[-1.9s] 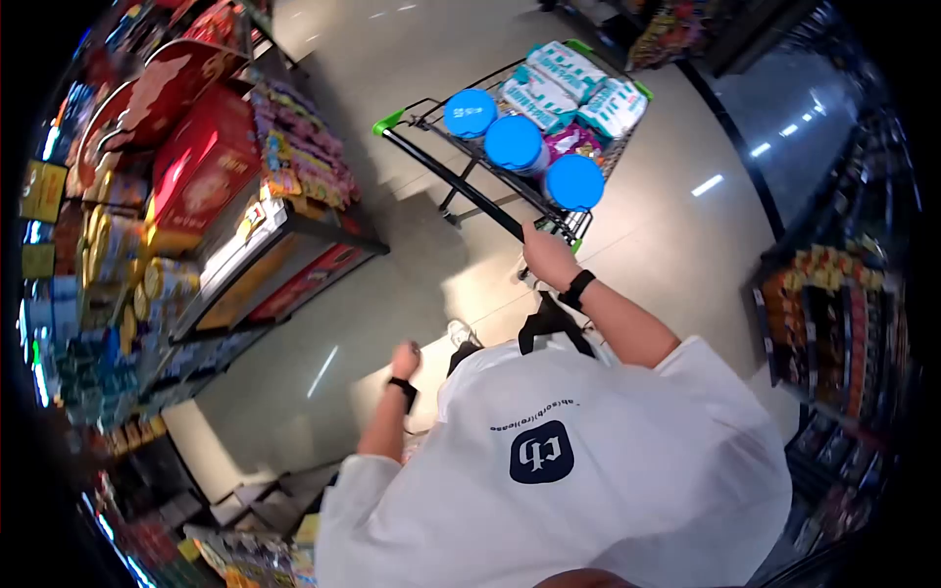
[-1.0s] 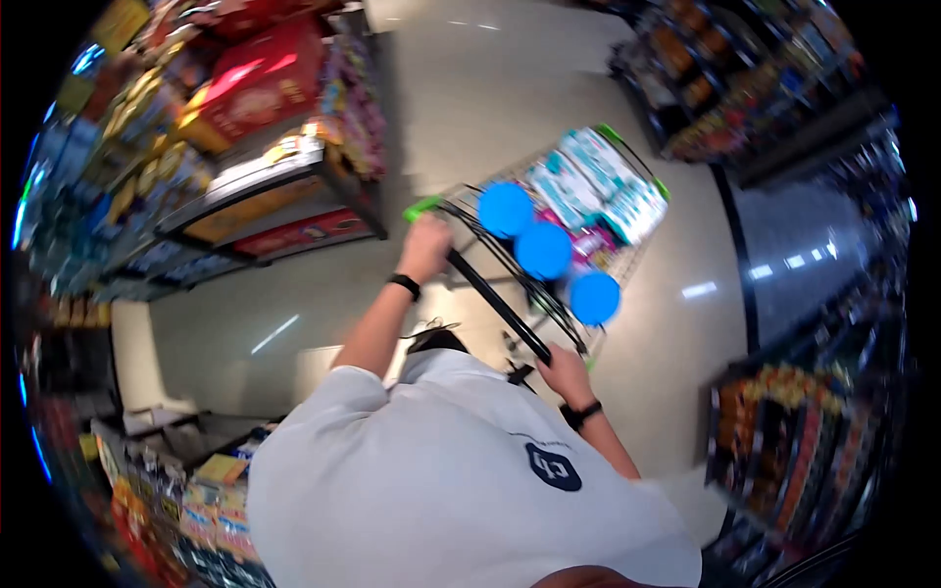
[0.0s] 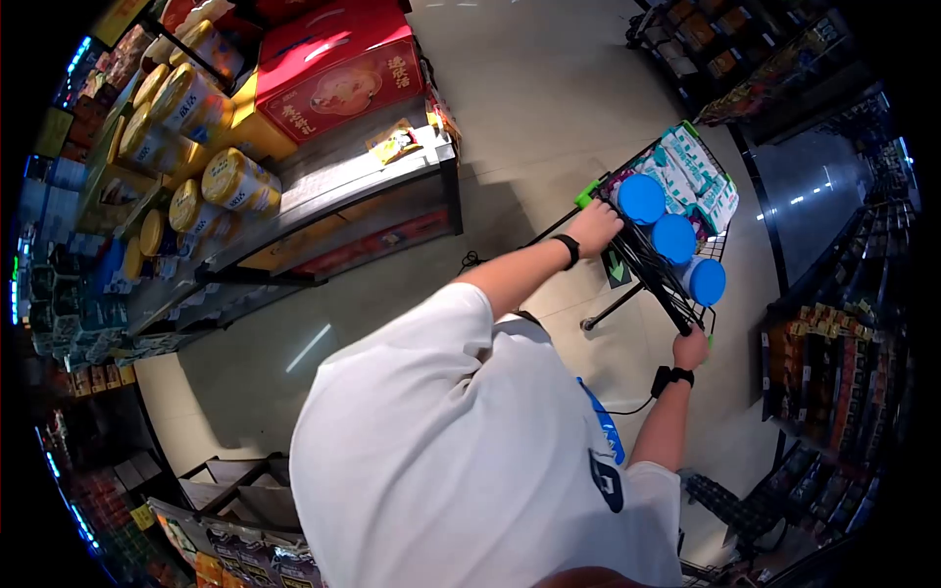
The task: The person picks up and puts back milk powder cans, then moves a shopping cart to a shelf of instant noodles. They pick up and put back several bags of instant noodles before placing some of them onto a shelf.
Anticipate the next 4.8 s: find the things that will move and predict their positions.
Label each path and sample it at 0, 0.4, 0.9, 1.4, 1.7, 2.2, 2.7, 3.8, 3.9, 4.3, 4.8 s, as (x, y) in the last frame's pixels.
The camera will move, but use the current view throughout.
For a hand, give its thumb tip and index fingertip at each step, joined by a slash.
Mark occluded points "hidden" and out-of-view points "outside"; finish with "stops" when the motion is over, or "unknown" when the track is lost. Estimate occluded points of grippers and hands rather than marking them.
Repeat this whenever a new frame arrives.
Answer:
black wire shopping cart with green corners: (659, 235) (617, 267) (527, 316) (444, 366) (428, 389) (365, 425) (312, 442) (323, 413) stops
milk powder can with blue lid: (703, 279) (651, 331) (521, 394) (420, 443) (395, 476) (341, 500) (292, 498) (303, 498) (292, 516) (243, 536) (138, 462)
milk powder can with blue lid: (673, 238) (624, 273) (527, 335) (440, 377) (403, 406) (336, 439) (294, 449) (276, 445) stops
milk powder can with blue lid: (641, 200) (595, 224) (503, 278) (425, 317) (388, 347) (319, 388) (278, 403) (262, 403) stops
teal and white instant noodle multipack: (716, 203) (697, 244) (628, 304) (554, 368) (525, 410) (447, 450) (379, 465) (408, 448) stops
left hand: (608, 231)/(612, 226) (538, 250)/(543, 246) (426, 306)/(425, 302) (346, 333)/(347, 332) (311, 360)/(317, 359) (258, 404)/(256, 405) (229, 418)/(230, 418) (296, 502)/(306, 482) (278, 521)/(288, 499) (239, 532)/(225, 528) (129, 465)/(115, 438)
right hand: (687, 330)/(689, 325) (616, 374)/(622, 369) (500, 428)/(502, 430) (407, 456)/(409, 455) (367, 481)/(367, 480) (318, 504)/(314, 504) (280, 503)/(277, 504) (304, 508)/(321, 506) (296, 525)/(314, 522) (254, 559)/(262, 550) (147, 473)/(150, 481)

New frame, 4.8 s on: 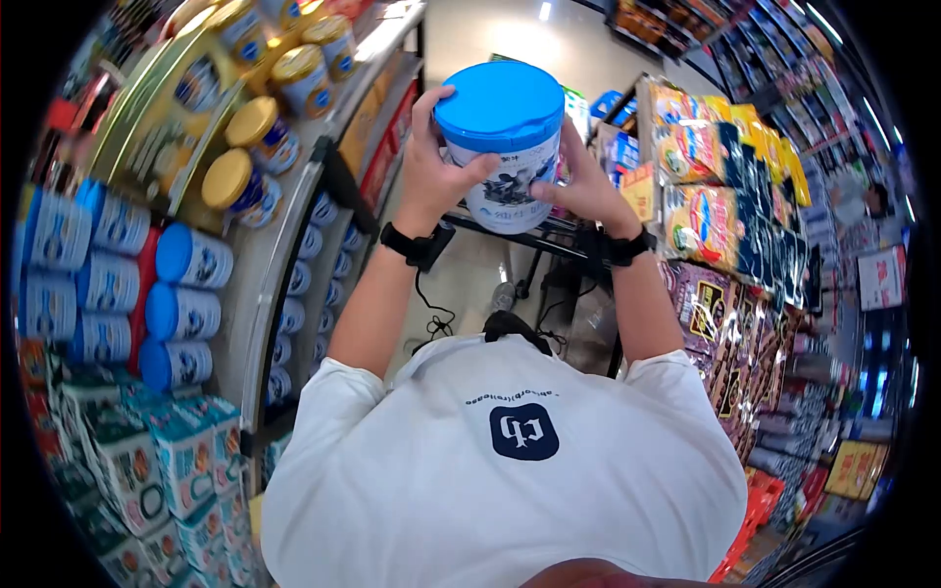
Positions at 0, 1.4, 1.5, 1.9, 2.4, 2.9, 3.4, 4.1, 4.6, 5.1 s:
milk powder can with blue lid: (503, 147) (217, 268) stops
milk powder can with blue lid: (528, 179) (528, 179) (528, 179) (528, 179) (528, 179) (533, 181) (532, 181) (496, 112) (241, 249) (182, 345)
left hand: (503, 155)/(446, 85) (243, 284)/(200, 276) (249, 284)/(207, 275) (242, 297)/(209, 306) (347, 229)/(346, 225) (535, 166)/(519, 160) (537, 168)/(521, 150) (504, 156)/(461, 87) (268, 291)/(198, 262) (213, 351)/(164, 368)
right hand: (527, 188)/(547, 99) (243, 279)/(214, 245) (246, 279)/(215, 244) (259, 263)/(239, 227) (440, 178)/(436, 164) (562, 189)/(558, 149) (547, 194)/(545, 148) (522, 118)/(534, 55) (245, 271)/(230, 195) (195, 345)/(149, 324)

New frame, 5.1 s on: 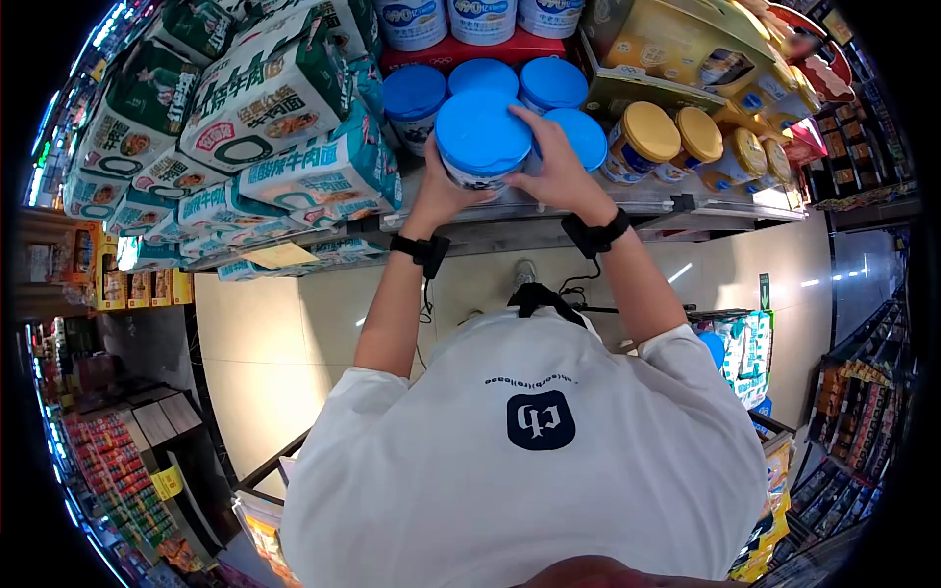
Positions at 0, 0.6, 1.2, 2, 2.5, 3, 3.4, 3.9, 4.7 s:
milk powder can with blue lid: (481, 143) (491, 153) (500, 157) stops
milk powder can with blue lid: (712, 350) (712, 350) (712, 350) (706, 359) (704, 355) (769, 355) (703, 290) (512, 157) (419, 127)
left hand: (497, 192)/(439, 122) (503, 194)/(466, 137) (548, 253)/(537, 233) (720, 355)/(719, 329) (723, 354)/(722, 330) (780, 361)/(788, 315) (681, 355)/(699, 250) (543, 244)/(452, 150) (463, 178)/(371, 127)
right hand: (509, 178)/(514, 106) (524, 174)/(516, 128) (661, 292)/(675, 278) (709, 401)/(730, 391) (707, 378)/(740, 360) (764, 392)/(801, 368) (745, 370)/(773, 282) (516, 289)/(604, 174) (454, 225)/(495, 114)

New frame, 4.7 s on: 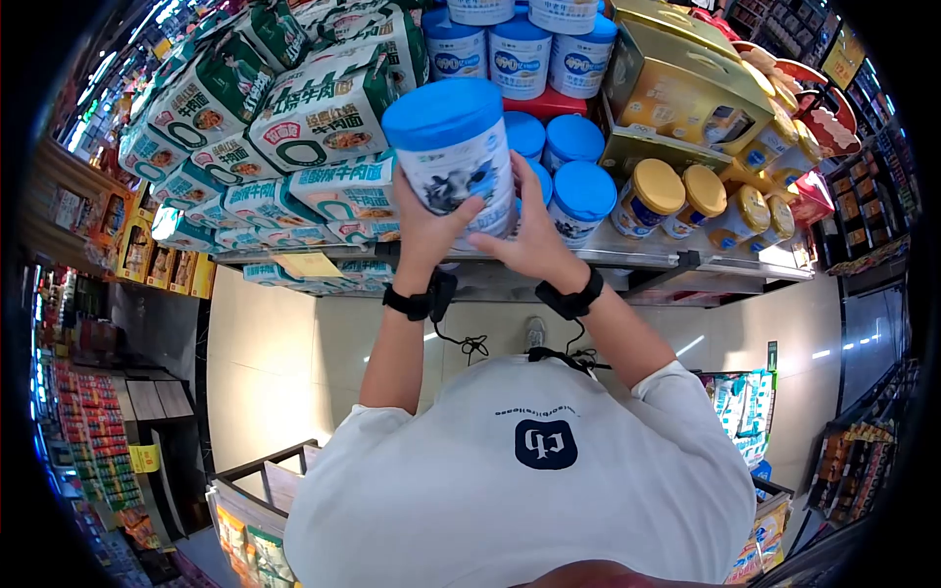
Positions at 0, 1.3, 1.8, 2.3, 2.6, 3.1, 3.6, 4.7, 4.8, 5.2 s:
black wire shopping cart with green corners: (735, 415) (735, 415) (735, 415) (701, 430) (697, 446) (674, 452) (618, 464) (468, 473) (460, 471) (434, 458)
milk powder can with blue lid: (454, 159) (450, 193) (454, 203) stops
teal and white instant noodle multipack: hidden hidden hidden (741, 453) (742, 459) (721, 478) (667, 497) (480, 541) (465, 536) (423, 510)
left hand: (484, 198)/(416, 150) (457, 224)/(420, 200) (424, 359)/(424, 355) (447, 351)/(448, 354) (451, 337)/(449, 342) (387, 388)/(387, 384) (420, 326)/(417, 326) (365, 385)/(379, 384) (359, 382)/(374, 382) (343, 369)/(357, 371)
right hand: (472, 237)/(515, 151) (455, 212)/(460, 165) (660, 306)/(683, 296) (652, 408)/(660, 414) (661, 417)/(665, 420) (620, 442)/(624, 441) (529, 442)/(538, 443) (342, 423)/(347, 427) (335, 417)/(341, 423) (315, 398)/(320, 406)

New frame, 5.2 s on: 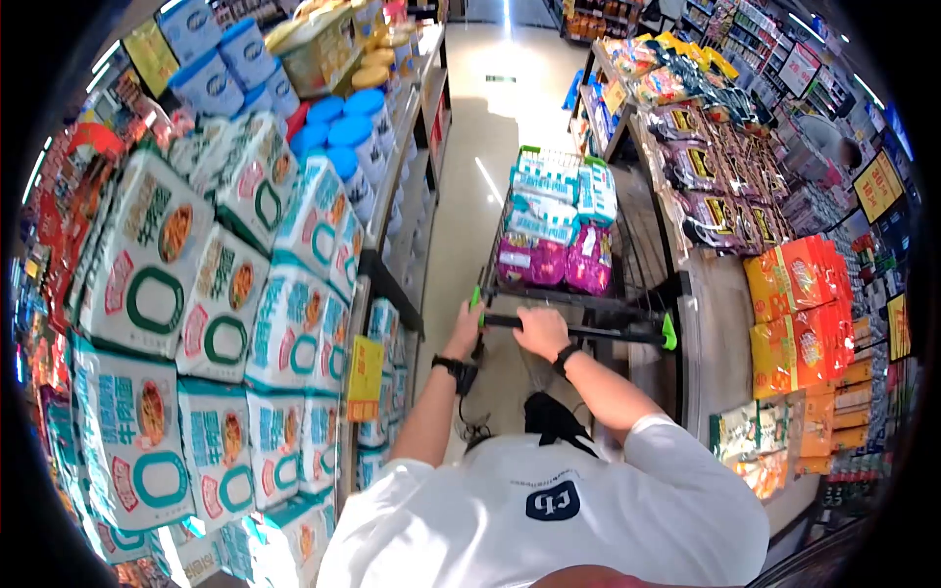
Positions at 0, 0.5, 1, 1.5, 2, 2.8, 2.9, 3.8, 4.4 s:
black wire shopping cart with green corners: (562, 243) (547, 295) (559, 354) (562, 386) stops
teal and white instant noodle multipack: (597, 193) (586, 256) (621, 332) (620, 387) (603, 413) (621, 323) (627, 322) (681, 407) outside
left hand: (481, 301)/(483, 297) (459, 351)/(461, 345) (461, 431)/(465, 423) (466, 477)/(468, 462) (466, 493)/(460, 478) (595, 361)/(589, 357) (599, 349)/(593, 346) (632, 390)/(611, 392) (446, 569)/(433, 567)
right hand: (517, 325)/(526, 317) (501, 383)/(507, 374) (503, 455)/(511, 448) (510, 499)/(518, 494) (531, 507)/(534, 493) (605, 341)/(614, 339) (613, 341)/(614, 340) (640, 417)/(646, 403) (521, 525)/(524, 508)

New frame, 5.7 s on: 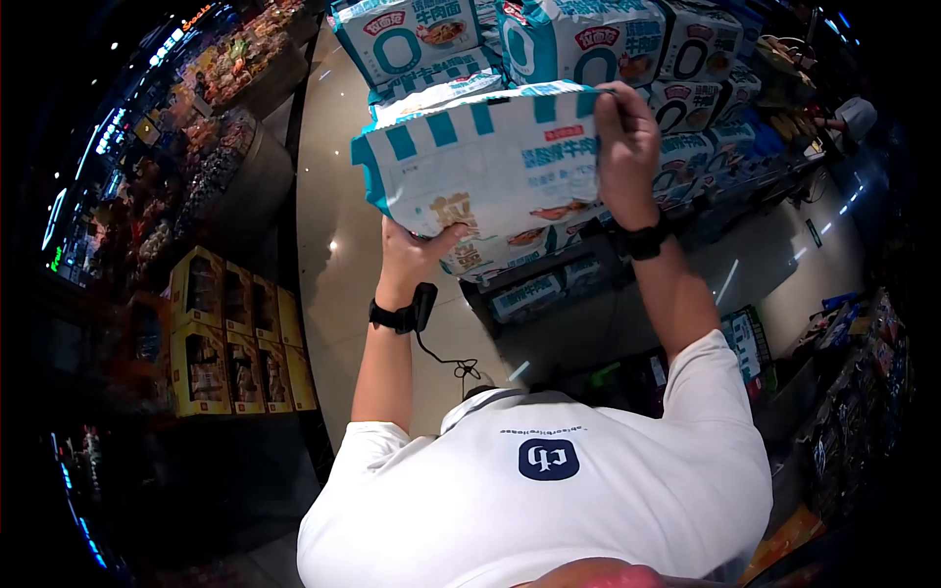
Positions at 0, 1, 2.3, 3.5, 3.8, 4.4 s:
teal and white instant noodle multipack: (485, 165) (452, 155) (443, 162) (480, 164) (483, 165) (494, 172)
left hand: (461, 224)/(437, 190) (423, 213)/(389, 166) (301, 217)/(283, 197) (436, 199)/(394, 154) (456, 209)/(382, 156) (425, 277)/(405, 258)
right hand: (605, 93)/(592, 93) (491, 172)/(529, 127) (524, 170)/(487, 160) (518, 147)/(538, 129) (516, 147)/(539, 128) (603, 422)/(635, 423)

